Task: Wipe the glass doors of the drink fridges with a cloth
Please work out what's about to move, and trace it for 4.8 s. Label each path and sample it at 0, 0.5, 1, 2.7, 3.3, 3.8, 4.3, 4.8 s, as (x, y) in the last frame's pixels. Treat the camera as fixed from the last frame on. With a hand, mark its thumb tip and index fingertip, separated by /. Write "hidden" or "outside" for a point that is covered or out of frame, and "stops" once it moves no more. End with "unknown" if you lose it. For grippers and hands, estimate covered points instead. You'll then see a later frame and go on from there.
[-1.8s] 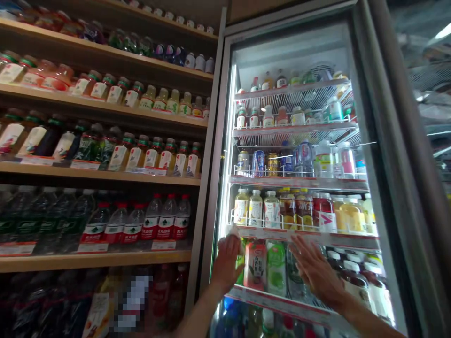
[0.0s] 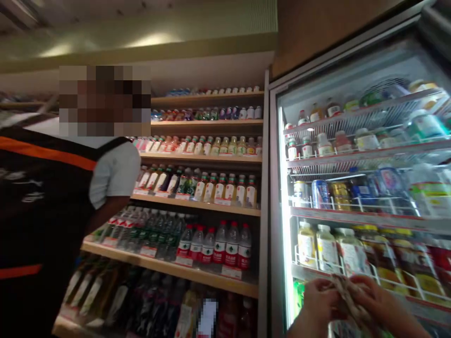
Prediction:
small beige cloth: (347, 296) (345, 292) (361, 291) outside (408, 293) (339, 288) (287, 234) (301, 264)
left hand: (344, 290)/(336, 285) (349, 279)/(345, 285) (382, 304)/(379, 297) (303, 311)/(309, 282) (307, 316)/(309, 282) (286, 317)/(293, 284) (263, 311)/(269, 278) (274, 319)/(278, 285)
right hand: (349, 292)/(346, 287) (354, 289)/(353, 285) (378, 314)/(359, 284) outside outside/(419, 300) (365, 299)/(335, 283) (295, 252)/(281, 239) (325, 300)/(303, 281)

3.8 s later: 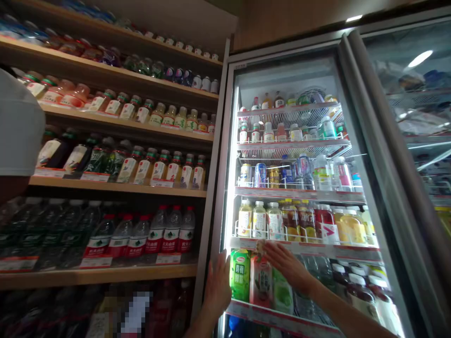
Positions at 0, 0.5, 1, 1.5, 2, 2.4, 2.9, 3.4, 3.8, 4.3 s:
small beige cloth: (263, 250) (228, 213) (237, 238) (261, 273) (305, 239) (317, 250) (339, 272) (306, 257) (259, 249) (243, 258)
left hand: (220, 286)/(229, 256) (198, 289)/(208, 257) (208, 292)/(215, 261) (230, 293)/(238, 264) (236, 300)/(241, 267) (239, 307)/(246, 275) (239, 308)/(247, 277) (232, 312)/(240, 279) (217, 317)/(226, 281) (211, 305)/(219, 269)
right hand: (278, 253)/(260, 247) (233, 228)/(222, 218) (252, 262)/(237, 252) (275, 276)/(257, 272) (309, 265)/(294, 250) (326, 272)/(315, 254) (347, 291)/(329, 271) (320, 284)/(308, 267) (272, 255)/(262, 246) (253, 260)/(237, 253)

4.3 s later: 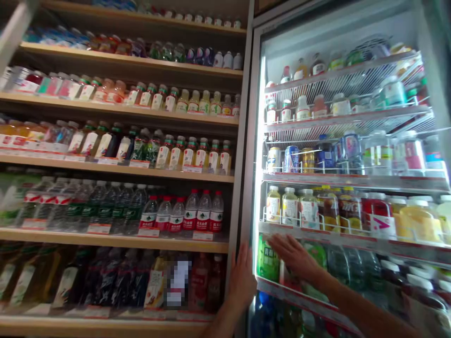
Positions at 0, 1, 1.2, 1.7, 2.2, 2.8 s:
small beige cloth: (273, 241) (305, 260) (317, 250) (383, 250) (407, 250) (334, 209)
left hand: (243, 279)/(249, 249) (262, 269)/(269, 242) (268, 270)/(275, 243) (270, 269)/(276, 243) (270, 266)/(277, 243) (262, 247)/(266, 226)
right hand: (284, 245)/(267, 236) (318, 265)/(297, 253) (335, 256)/(318, 239) (391, 267)/(369, 249) (437, 272)/(421, 247) (336, 223)/(330, 207)

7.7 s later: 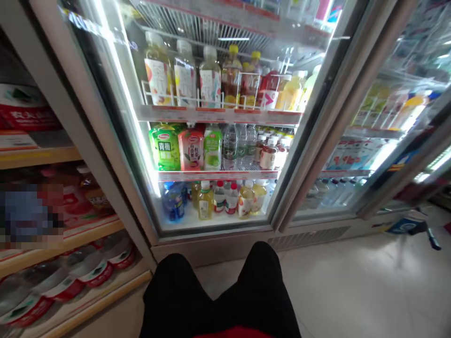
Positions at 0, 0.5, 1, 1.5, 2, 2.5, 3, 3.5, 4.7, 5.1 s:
small beige cloth: hidden (320, 92) (288, 125) (267, 148) (279, 142) (215, 162) (192, 130) (206, 141) (173, 130) (193, 133)

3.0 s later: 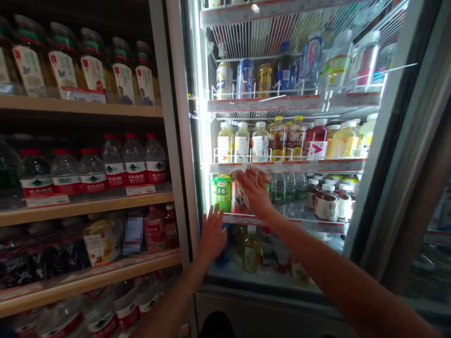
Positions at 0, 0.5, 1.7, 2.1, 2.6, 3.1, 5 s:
small beige cloth: (248, 179) (260, 188) (235, 181) (249, 181) (301, 205) (342, 166) (243, 118)
left hand: (223, 227)/(225, 209) (277, 200)/(268, 182) (246, 195)/(253, 185) (258, 201)/(265, 190) (302, 210)/(313, 206) (345, 193)/(356, 185) (293, 138)/(296, 122)
right hand: (244, 200)/(234, 187) (283, 202)/(277, 191) (301, 196)/(304, 179) (314, 209)/(318, 193) (342, 218)/(341, 200) (378, 213)/(386, 192) (308, 141)/(313, 121)

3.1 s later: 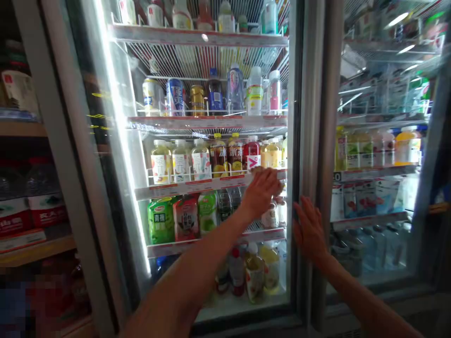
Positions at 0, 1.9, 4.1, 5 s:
small beige cloth: (268, 179) (160, 140) (227, 98) (209, 121)
left hand: (272, 205)/(280, 196) (218, 158)/(220, 143) (137, 137)/(113, 112) (140, 142)/(120, 119)
right hand: (295, 221)/(295, 203) (235, 160)/(236, 141) (223, 113)/(221, 88) (208, 130)/(208, 109)

